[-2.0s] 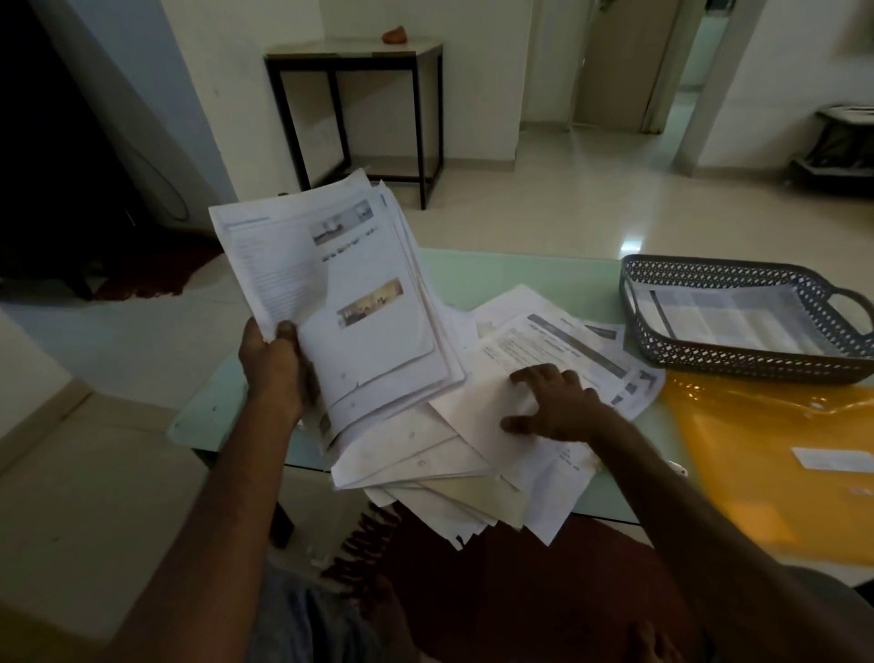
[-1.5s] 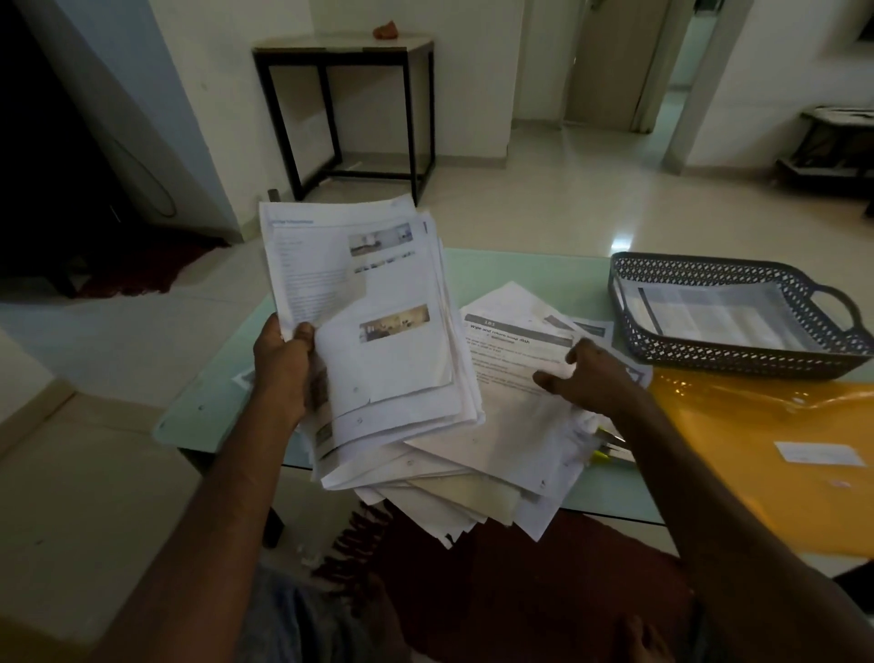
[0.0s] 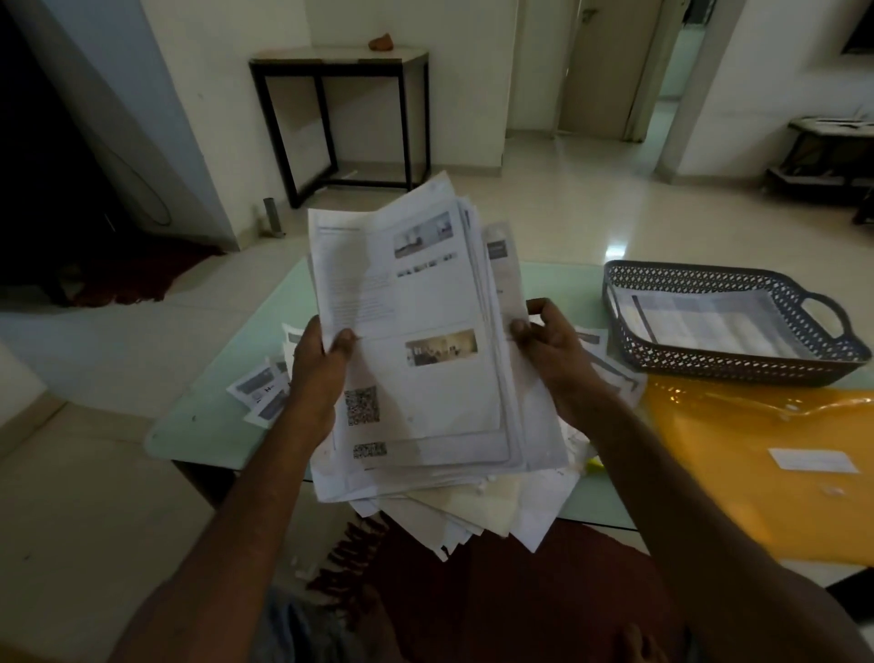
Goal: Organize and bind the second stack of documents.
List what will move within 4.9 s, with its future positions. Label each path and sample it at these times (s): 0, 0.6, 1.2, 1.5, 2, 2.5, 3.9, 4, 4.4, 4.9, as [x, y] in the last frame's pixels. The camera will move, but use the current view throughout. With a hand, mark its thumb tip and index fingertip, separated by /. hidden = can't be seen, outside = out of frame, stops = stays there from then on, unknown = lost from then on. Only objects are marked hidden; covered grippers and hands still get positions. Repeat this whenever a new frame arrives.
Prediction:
paper stack with photos and QR code on the front page: [417, 349] [468, 259] [487, 288] [473, 310] [501, 300] [499, 335] [464, 303] [455, 302] [465, 293] [461, 297]
white and yellow stapler: [595, 463] [595, 463] [595, 463] [595, 463] [595, 463] [595, 463] [626, 459] [628, 462] [578, 406] [576, 409]
left hand: [348, 329]/[345, 313] [408, 283]/[400, 272] [439, 339]/[429, 342] [418, 308]/[410, 307] [393, 236]/[332, 189] [445, 364]/[438, 356] [442, 384]/[417, 367] [436, 386]/[410, 366] [444, 377]/[417, 361] [449, 380]/[413, 356]
right hand: [513, 320]/[514, 320] [515, 309]/[519, 291] [521, 332]/[521, 322] [508, 314]/[544, 196] [570, 288]/[565, 268] [534, 377]/[546, 366] [613, 479]/[628, 432] [621, 475]/[634, 440] [559, 418]/[580, 394] [554, 399]/[548, 391]

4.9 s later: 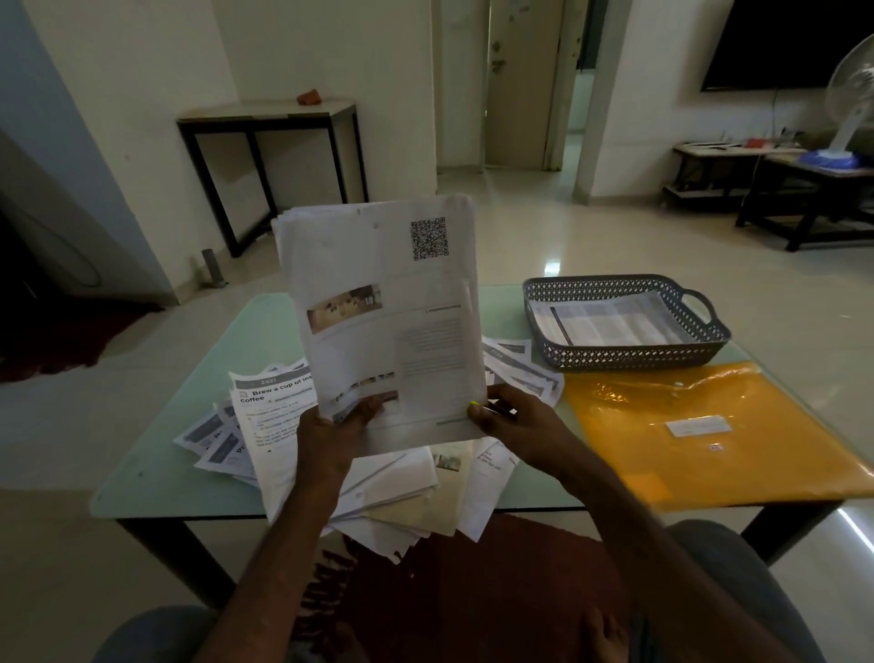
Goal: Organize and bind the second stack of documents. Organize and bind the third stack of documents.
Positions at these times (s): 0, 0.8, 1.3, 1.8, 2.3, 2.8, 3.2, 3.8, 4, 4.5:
paper stack with photos and QR code on the front page: [386, 324] [377, 329] [453, 373] [566, 289] [614, 301] [603, 321] stops
paper stack headed "Brew a cup of instant coffee": [287, 435] [287, 435] [287, 435] [287, 435] [287, 435] [287, 435] [337, 432] [302, 414] [274, 402] [342, 398]
white and yellow stapler: [492, 407] [529, 427] [541, 446] stops
left hand: [382, 397]/[352, 381] [372, 399]/[344, 386] [400, 409]/[391, 387] [493, 302]/[481, 309] [567, 294]/[545, 291] [465, 321]/[465, 326] [287, 428]/[270, 426] [229, 411]/[219, 412] [199, 409]/[194, 405] [273, 392]/[273, 385]
right hand: [473, 401]/[471, 397] [511, 433]/[528, 419] [529, 313]/[552, 257] [646, 280]/[645, 270] [672, 298]/[689, 286] [564, 346]/[564, 345] [408, 409]/[429, 410] [397, 425]/[433, 407] [398, 436]/[428, 411] [455, 388]/[449, 375]

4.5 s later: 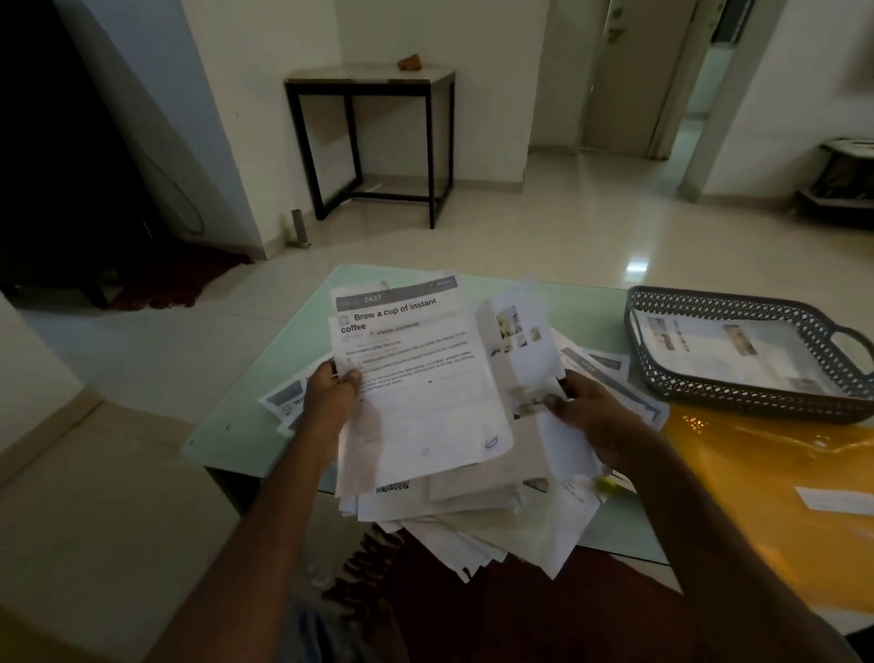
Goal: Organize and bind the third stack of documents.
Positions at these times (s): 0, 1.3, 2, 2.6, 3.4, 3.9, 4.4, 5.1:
paper stack headed "Brew a cup of instant coffee": [414, 383] [382, 373] [427, 393] [415, 399] [386, 364] [367, 376] [390, 389] [404, 394]
left hand: [355, 372]/[355, 364] [334, 362]/[328, 351] [380, 368]/[377, 359] [362, 371]/[361, 360] [333, 352]/[328, 342] [317, 360]/[314, 347] [336, 369]/[337, 355] [350, 370]/[348, 356]
right hand: [545, 402]/[538, 386] [495, 440]/[533, 410] [507, 378]/[510, 377] [553, 438]/[569, 422] [524, 367]/[533, 382] [489, 445]/[518, 418] [491, 444]/[522, 411] [532, 397]/[530, 386]

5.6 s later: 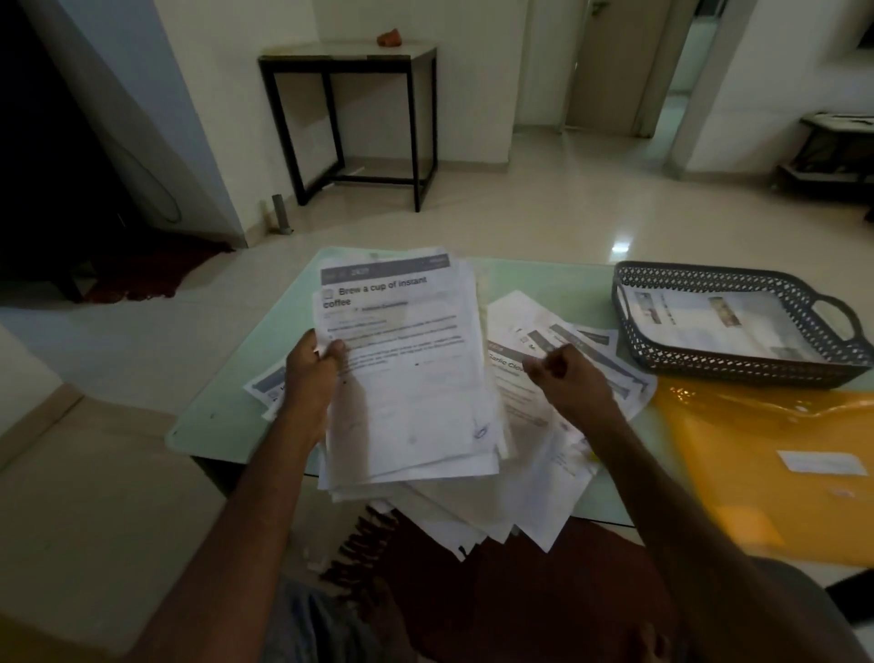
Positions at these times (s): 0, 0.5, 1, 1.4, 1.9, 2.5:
paper stack headed "Brew a cup of instant coffee": [404, 366] [418, 382] [445, 381] [380, 361] [334, 381] [336, 386]
left hand: [342, 343]/[343, 334] [359, 351]/[359, 341] [383, 352]/[382, 341] [319, 341]/[318, 330] [271, 354]/[270, 345] [275, 368]/[276, 357]
right hand: [525, 354]/[542, 370] [557, 387]/[568, 384] [518, 338]/[519, 334] [556, 374]/[573, 382] [444, 414]/[491, 398] [474, 424]/[496, 405]

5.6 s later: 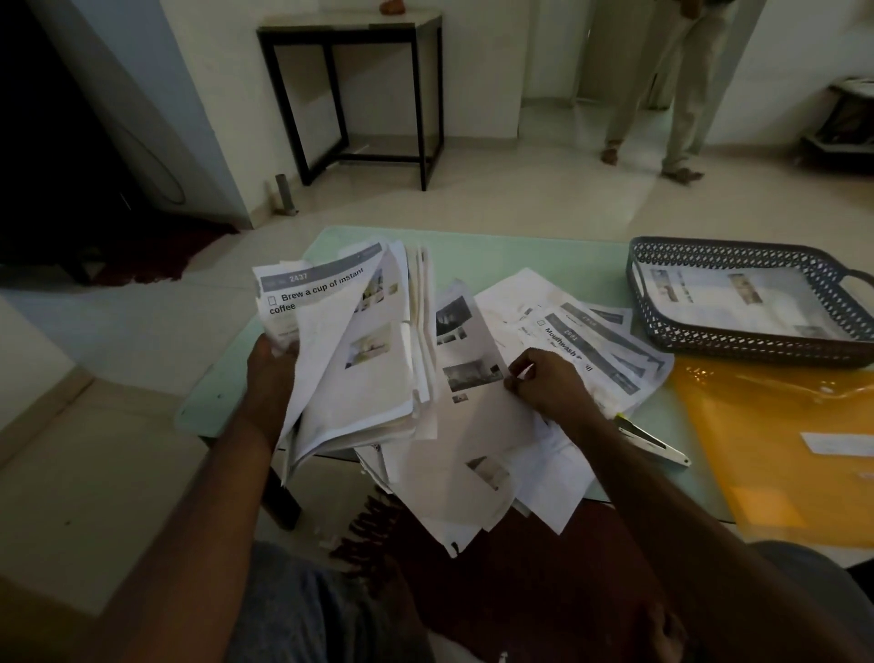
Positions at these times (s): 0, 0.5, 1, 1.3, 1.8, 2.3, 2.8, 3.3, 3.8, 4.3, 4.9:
paper stack headed "Brew a cup of instant coffee": [344, 349] [355, 316] [336, 296] [335, 296] [387, 323] [367, 336] [444, 241] [486, 281] [567, 319] [564, 287] [520, 318]
left hand: [299, 341]/[295, 333] [288, 312]/[278, 296] [272, 302]/[260, 289] [271, 302]/[257, 288] [324, 311]/[315, 295] [305, 313]/[298, 305] [374, 238]/[364, 227] [441, 310]/[432, 307] [537, 216]/[529, 207] [511, 323]/[492, 314] [483, 378]/[468, 362]
right hand: [507, 380]/[513, 370] [528, 324]/[532, 326] [535, 312]/[540, 314] [534, 312]/[539, 313] [497, 330]/[485, 333] [514, 387]/[526, 370] [513, 291]/[522, 271] [523, 329]/[552, 293] [586, 240]/[563, 207] [629, 327]/[637, 303] [551, 375]/[560, 365]

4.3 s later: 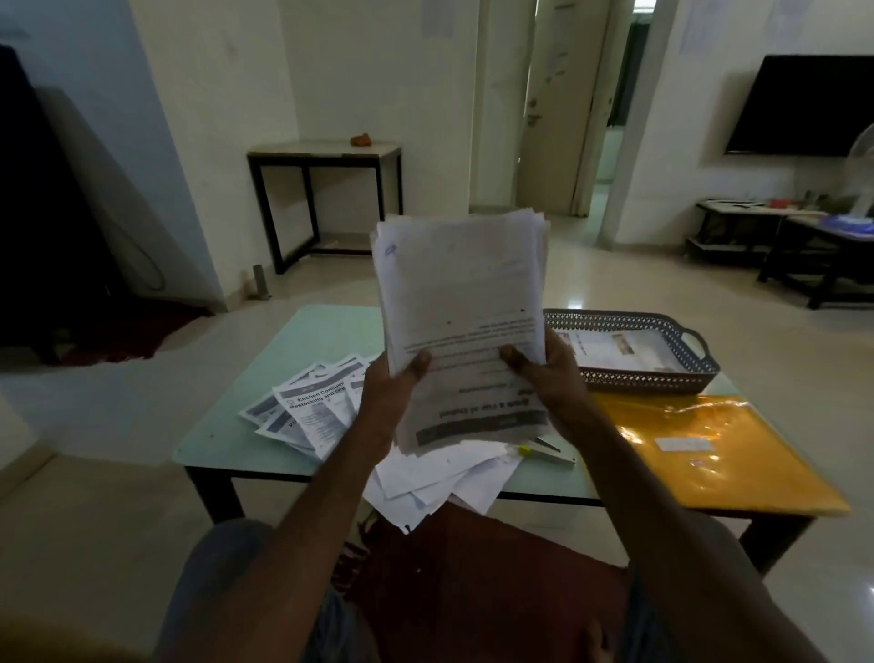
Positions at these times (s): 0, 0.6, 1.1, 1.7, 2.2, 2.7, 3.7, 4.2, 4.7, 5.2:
paper stack headed "Brew a cup of instant coffee": [464, 328] [448, 357] [442, 354] [460, 371] [448, 354] [431, 350] [450, 347] [442, 343] [438, 356] [488, 387]
white and yellow stapler: [546, 451] [546, 451] [546, 451] [546, 451] [546, 451] [537, 440] [506, 399] [508, 401] [526, 425] [548, 433]
left hand: [433, 349]/[423, 348] [423, 397]/[413, 389] [428, 418]/[411, 405] [435, 424]/[425, 414] [418, 406]/[409, 405] [402, 400]/[388, 408] [421, 397]/[409, 396] [417, 396]/[402, 392] [414, 403]/[396, 402] [438, 398]/[429, 385]
right hand: [502, 350]/[509, 338] [472, 396]/[479, 391] [462, 422]/[470, 407] [482, 385]/[487, 380] [502, 366]/[486, 379] [533, 447]/[543, 430] [497, 391]/[496, 392] [497, 395]/[496, 401] [513, 436]/[527, 418] [526, 317]/[539, 268]

